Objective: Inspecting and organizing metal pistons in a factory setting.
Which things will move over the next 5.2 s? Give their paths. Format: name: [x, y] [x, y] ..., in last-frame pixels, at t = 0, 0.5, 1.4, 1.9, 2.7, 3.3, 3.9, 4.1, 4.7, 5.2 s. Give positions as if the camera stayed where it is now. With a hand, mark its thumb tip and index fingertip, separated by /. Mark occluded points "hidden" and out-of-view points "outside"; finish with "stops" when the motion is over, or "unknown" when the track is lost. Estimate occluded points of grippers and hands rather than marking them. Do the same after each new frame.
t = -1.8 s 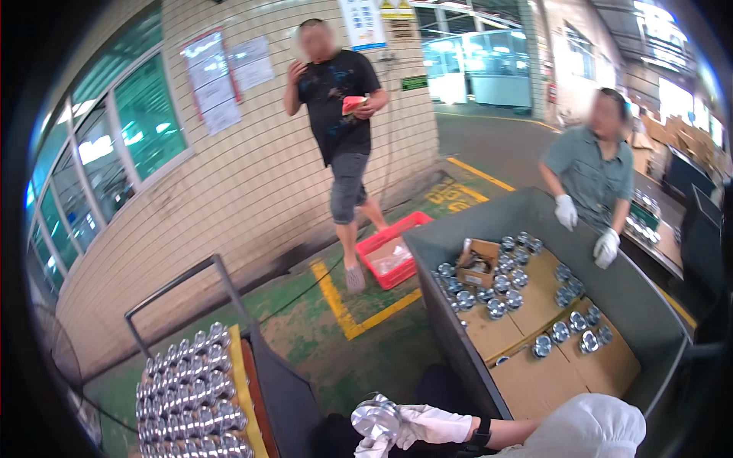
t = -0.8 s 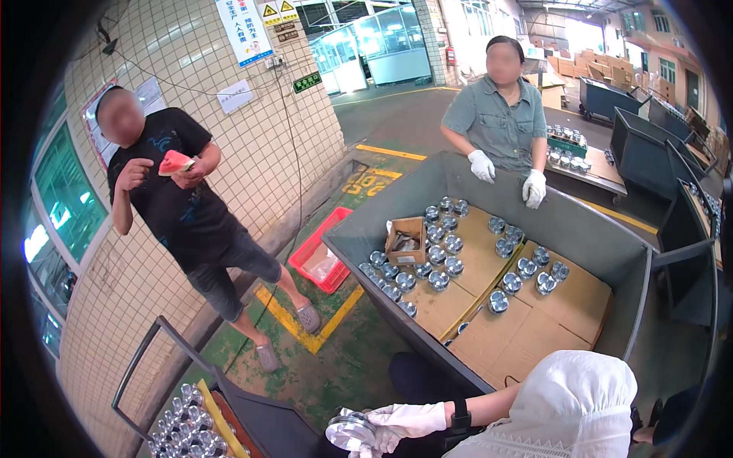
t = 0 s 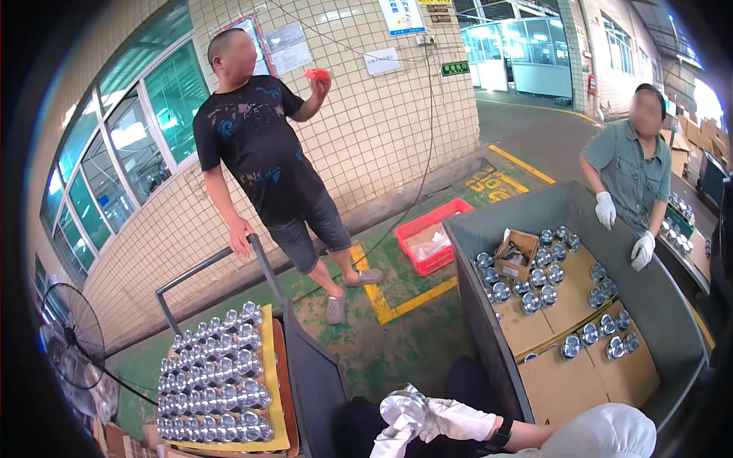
shiny metal piston: [403, 408] [396, 407] [404, 402] [397, 406] [395, 399] [403, 400] [413, 405] [413, 404] [442, 365] [440, 368]
left hand: [405, 428]/[411, 424] [403, 431]/[404, 420] [410, 426]/[412, 421] [399, 418]/[402, 408] [412, 420]/[410, 403] [405, 419]/[407, 408] [422, 423]/[426, 419] [416, 423]/[425, 417] [383, 399]/[343, 352] [398, 435]/[370, 391]
right hand: [431, 403]/[413, 409] [426, 402]/[404, 406] [435, 401]/[414, 406] [430, 397]/[415, 408] [428, 393]/[410, 398] [434, 391]/[416, 397] [441, 399]/[423, 403] [439, 401]/[422, 405] [469, 359]/[446, 362] [465, 361]/[444, 366]

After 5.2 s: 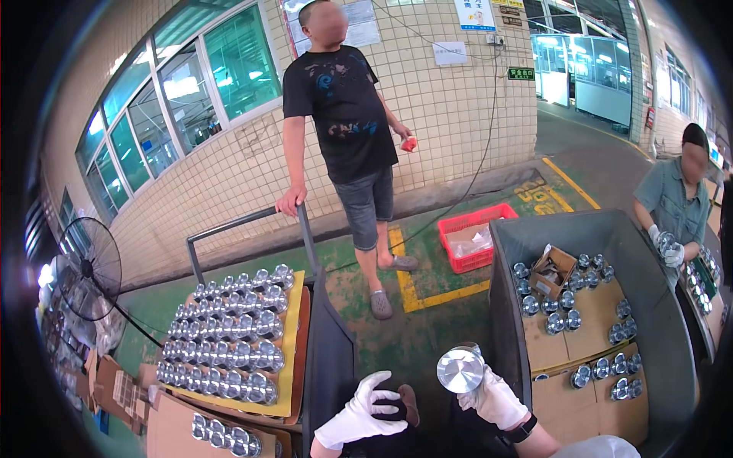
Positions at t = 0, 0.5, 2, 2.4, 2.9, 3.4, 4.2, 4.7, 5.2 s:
shiny metal piston: [460, 369] [451, 376] [463, 350] [454, 358] [447, 366] [453, 367] [449, 372] [444, 374] [441, 379]
left hand: [403, 427]/[388, 377] [414, 424]/[399, 386] [457, 393]/[449, 376] [443, 377]/[449, 372] [442, 384]/[426, 362] [443, 387]/[430, 366] [444, 392]/[430, 375] [440, 394]/[428, 377] [438, 396]/[426, 378]
right hand: [486, 368]/[465, 368] [476, 375]/[454, 376] [490, 355]/[463, 354] [480, 362]/[453, 361] [473, 359]/[443, 363] [458, 387]/[445, 367] [454, 388]/[447, 374] [453, 385]/[448, 369] [468, 366]/[440, 370]

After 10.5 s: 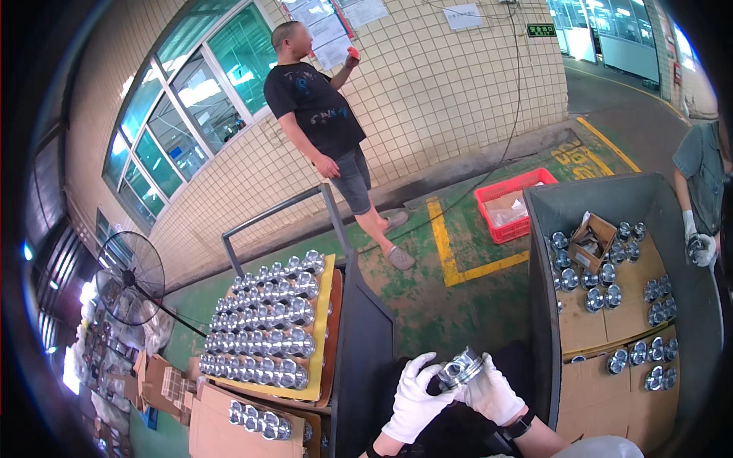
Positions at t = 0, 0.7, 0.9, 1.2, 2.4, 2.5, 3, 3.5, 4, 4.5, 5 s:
shiny metal piston: [459, 370] [471, 363] [467, 364] [456, 364] [456, 362] [461, 359] [471, 355] [477, 369] [467, 367] [469, 371] [481, 382]
left hand: [458, 386]/[439, 368] [463, 381]/[449, 362] [458, 382]/[444, 360] [465, 378]/[441, 351] [454, 379]/[433, 360] [453, 379]/[437, 360] [447, 376]/[441, 362] [484, 379]/[457, 355] [473, 378]/[452, 357] [475, 382]/[450, 354] [473, 402]/[475, 376]
right hand: [488, 355]/[457, 360] [493, 352]/[464, 354] [490, 353]/[468, 350] [477, 360]/[475, 344] [475, 359]/[459, 349] [454, 377]/[473, 342] [463, 370]/[484, 339] [501, 338]/[469, 340] [495, 345]/[470, 350] [501, 345]/[470, 344] [519, 338]/[470, 349]

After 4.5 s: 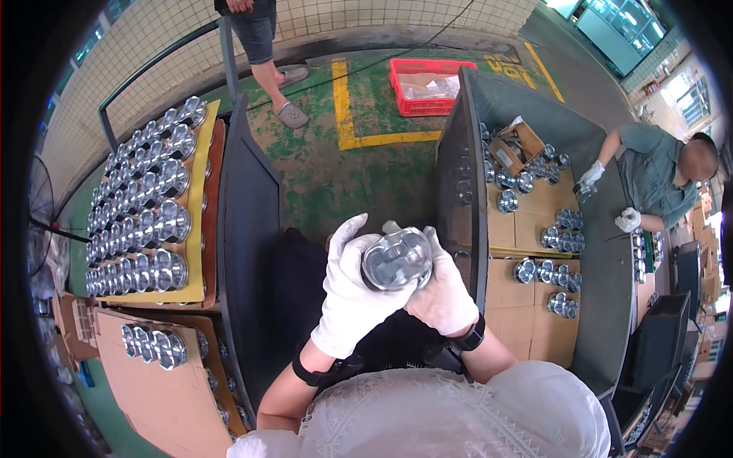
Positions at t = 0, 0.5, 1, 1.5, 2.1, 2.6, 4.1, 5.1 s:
shiny metal piston: [397, 260] [418, 278] [400, 271] [252, 305] [291, 281] stops
left hand: [407, 276]/[378, 237] [404, 302]/[416, 271] [393, 296]/[386, 259] [277, 306]/[242, 296] [303, 289]/[267, 277] [305, 283]/[274, 269] [309, 293]/[277, 276] [308, 292]/[273, 277]
right hand: [435, 230]/[396, 224] [468, 227]/[402, 232] [439, 214]/[375, 214] [412, 10]/outside [486, 204]/[465, 185] [516, 215]/[476, 137] [396, 266]/[381, 253] [422, 250]/[407, 207]

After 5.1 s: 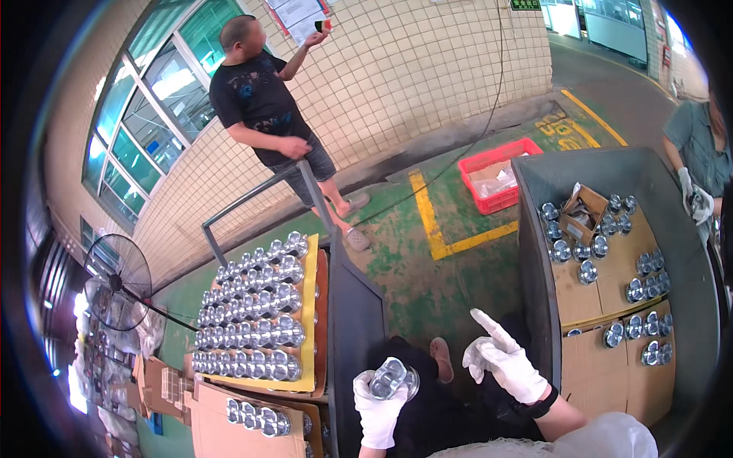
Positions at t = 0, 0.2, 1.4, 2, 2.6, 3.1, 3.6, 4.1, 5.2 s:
shiny metal piston: [394, 379] [393, 379] [348, 405] [368, 387] [368, 388] [365, 390] [308, 419] [211, 414] [213, 407]
left hand: [403, 387]/[375, 376] [401, 386]/[375, 376] [351, 407]/[335, 398] [370, 387]/[353, 380] [372, 392]/[353, 383] [368, 392]/[353, 382] [328, 420]/[292, 415] [215, 412]/[209, 414] [236, 426]/[223, 415]
right hand: [485, 346]/[476, 313] [484, 346]/[475, 316] [487, 341]/[469, 330] [491, 183]/[500, 168] [476, 166]/[481, 151] [470, 164]/[477, 152] [468, 266]/[463, 248] [485, 310]/[468, 304] [644, 270]/[637, 259]

